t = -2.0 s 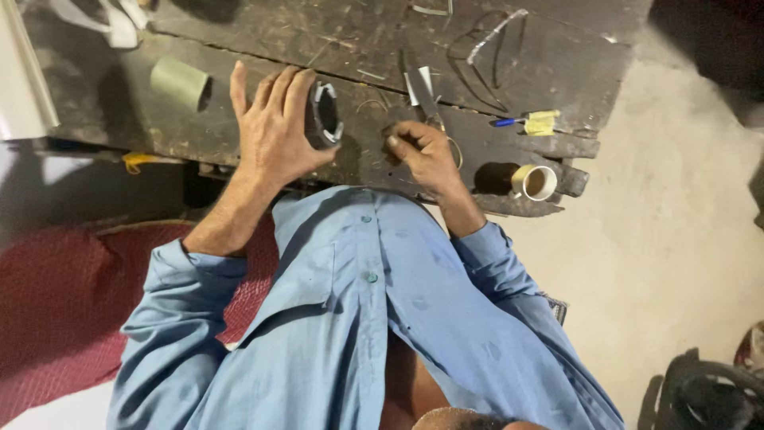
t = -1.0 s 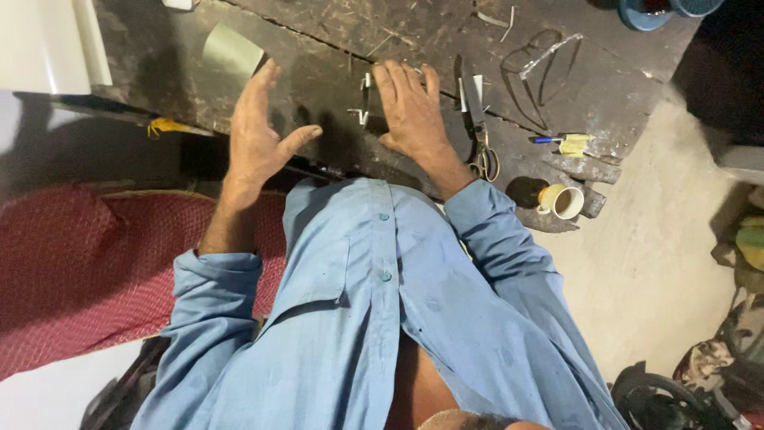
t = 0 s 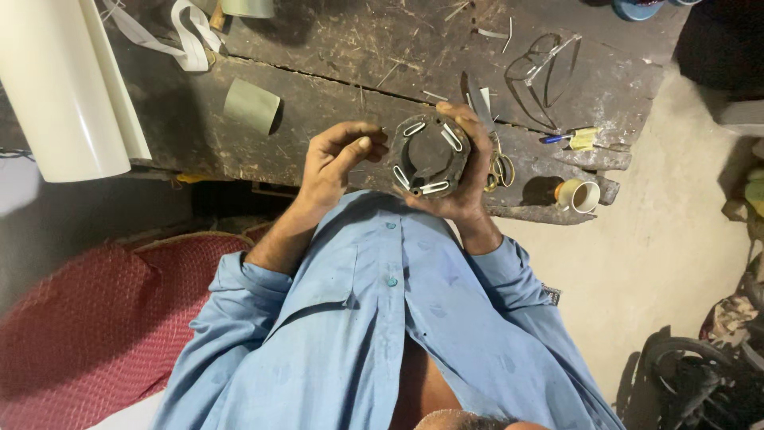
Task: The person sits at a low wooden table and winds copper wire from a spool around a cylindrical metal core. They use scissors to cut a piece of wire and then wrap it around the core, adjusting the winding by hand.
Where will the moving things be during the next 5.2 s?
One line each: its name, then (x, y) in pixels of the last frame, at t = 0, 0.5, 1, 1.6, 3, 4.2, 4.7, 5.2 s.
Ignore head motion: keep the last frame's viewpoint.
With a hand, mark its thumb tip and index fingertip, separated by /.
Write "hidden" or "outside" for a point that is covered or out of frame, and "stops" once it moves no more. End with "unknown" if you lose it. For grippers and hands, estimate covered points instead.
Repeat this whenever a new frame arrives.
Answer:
cylindrical metal stator core: (430, 155) (434, 176) (424, 143) (443, 140) (411, 161) (391, 109) (398, 107) (398, 109)
left hand: (365, 141)/(377, 129) (399, 167)/(392, 151) (402, 137)/(389, 127) (394, 133)/(396, 122) (354, 137)/(360, 124) (346, 149)/(342, 140) (375, 144)/(370, 128) (396, 146)/(389, 134)
right hand: (398, 189)/(463, 120) (407, 197)/(455, 144) (402, 167)/(446, 114) (411, 185)/(464, 108) (399, 187)/(428, 128) (388, 147)/(399, 75) (390, 150)/(410, 74) (387, 155)/(409, 81)

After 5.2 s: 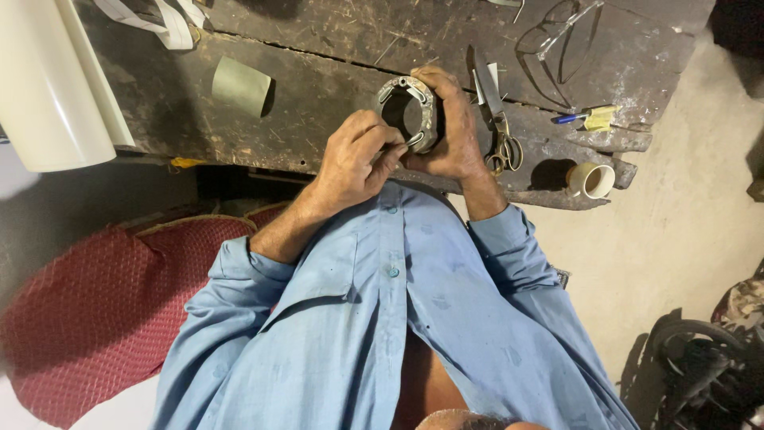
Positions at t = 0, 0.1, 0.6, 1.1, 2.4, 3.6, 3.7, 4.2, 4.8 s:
cylindrical metal stator core: (409, 113) (409, 116) (393, 103) (398, 83) (398, 83) (398, 83) (398, 83) (398, 83) (380, 78)
left hand: (406, 148)/(399, 137) (405, 151)/(398, 139) (371, 127)/(357, 109) (364, 136)/(285, 41) (303, 200)/(133, 175) (354, 90)/(261, 4) (355, 92)/(263, 9) (296, 63)/outside (375, 115)/(374, 32)
right hand: (397, 153)/(422, 76) (397, 156)/(420, 79) (394, 136)/(396, 67) (420, 144)/(478, 27) (634, 272)/outside (577, 121)/(651, 11) (574, 121)/(647, 11) (642, 89)/outside (446, 97)/(449, 56)

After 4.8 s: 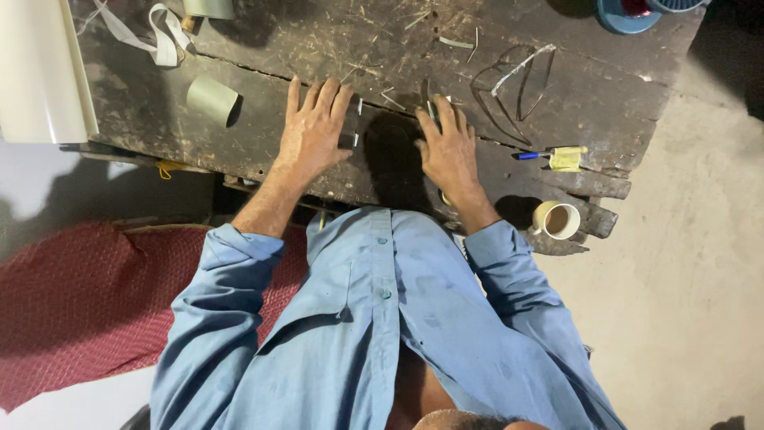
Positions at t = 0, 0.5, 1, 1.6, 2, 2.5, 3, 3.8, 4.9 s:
cylindrical metal stator core: (344, 122) (314, 108) (320, 107) (319, 116) stops
left hand: (348, 156)/(345, 84) (327, 141)/(304, 72) (333, 144)/(307, 74) (330, 150)/(304, 83) stops
right hand: (420, 146)/(420, 109) (537, 126)/(583, 96) (702, 195)/(763, 185) (704, 227)/(746, 256) (430, 230)/(462, 246) (398, 237)/(425, 245) (396, 230)/(420, 241) (466, 154)/(600, 93) (507, 167)/(546, 192)

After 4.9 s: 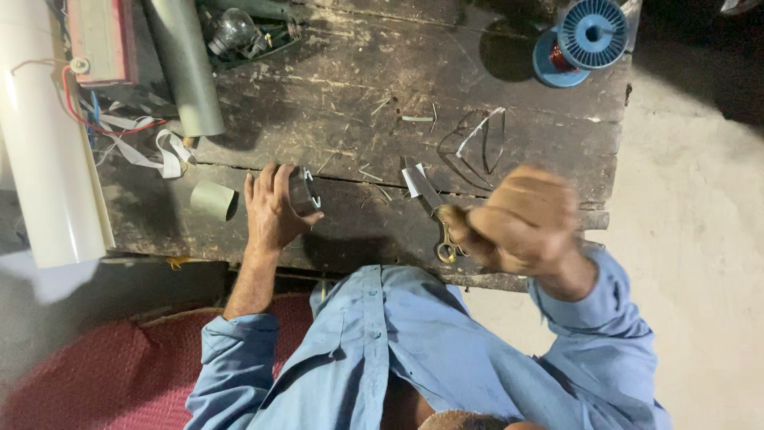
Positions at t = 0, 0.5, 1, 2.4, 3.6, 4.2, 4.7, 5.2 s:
cylindrical metal stator core: (302, 191) (298, 196) (298, 199) (298, 183) (302, 175) (332, 184) (327, 164) (311, 157)
left hand: (319, 216)/(289, 166) (315, 220)/(284, 169) (314, 222)/(284, 172) (315, 207)/(284, 155) (320, 198)/(292, 149) (352, 212)/(322, 157) (336, 190)/(325, 133) (327, 212)/(291, 158)
right hand: (443, 215)/(480, 230) (374, 276)/(394, 281) (371, 281)/(394, 287) (397, 229)/(472, 170) (451, 234)/(470, 185) (379, 216)/(390, 183) (498, 134)/(514, 122) unknown

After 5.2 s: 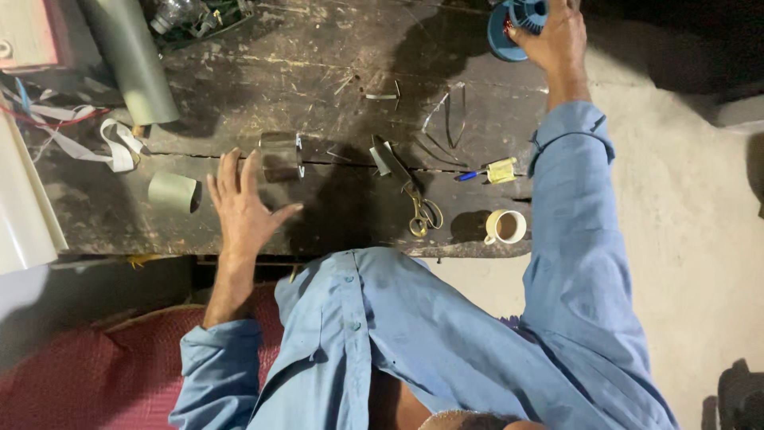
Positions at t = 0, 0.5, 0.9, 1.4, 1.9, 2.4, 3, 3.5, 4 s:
blue spool of copper wire: hidden (487, 15) (382, 102) (336, 180) (328, 190) (335, 195) (336, 173) (361, 168) (429, 151)
left hand: (299, 209)/(252, 153) (275, 230)/(240, 207) (287, 196)/(303, 142) (327, 238)/(289, 123) (324, 233)/(303, 148) (309, 219)/(306, 197) (304, 218)/(304, 208) (276, 260)/(267, 242) unknown

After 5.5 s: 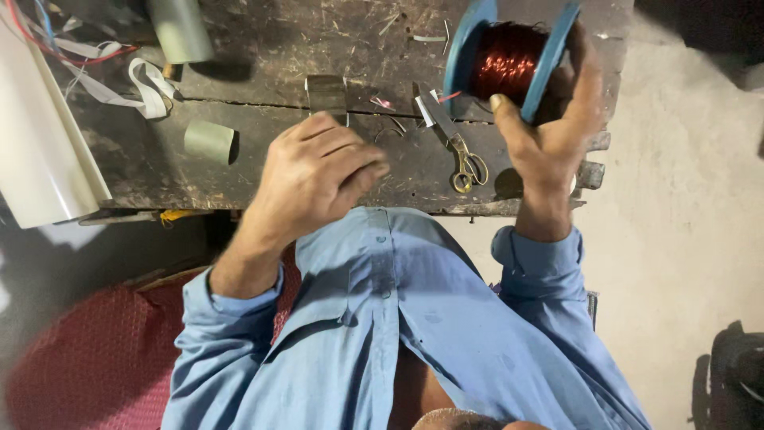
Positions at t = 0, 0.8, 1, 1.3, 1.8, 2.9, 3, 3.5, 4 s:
blue spool of copper wire: (510, 62) (432, 85) (443, 75) (468, 80) (511, 45) outside outside outside hidden
left hand: (388, 179)/(379, 159) (404, 134)/(403, 121) (413, 155)/(415, 150) (415, 188)/(422, 180) (399, 215)/(401, 199) (369, 237)/(367, 232) (351, 225)/(359, 218) (320, 236)/(327, 227) (242, 181)/(243, 184)
right hand: (505, 100)/(574, 24) (438, 127)/(496, 43) (448, 112)/(514, 35) (492, 104)/(522, 25) (559, 40)/(571, 5) outside outside outside unknown

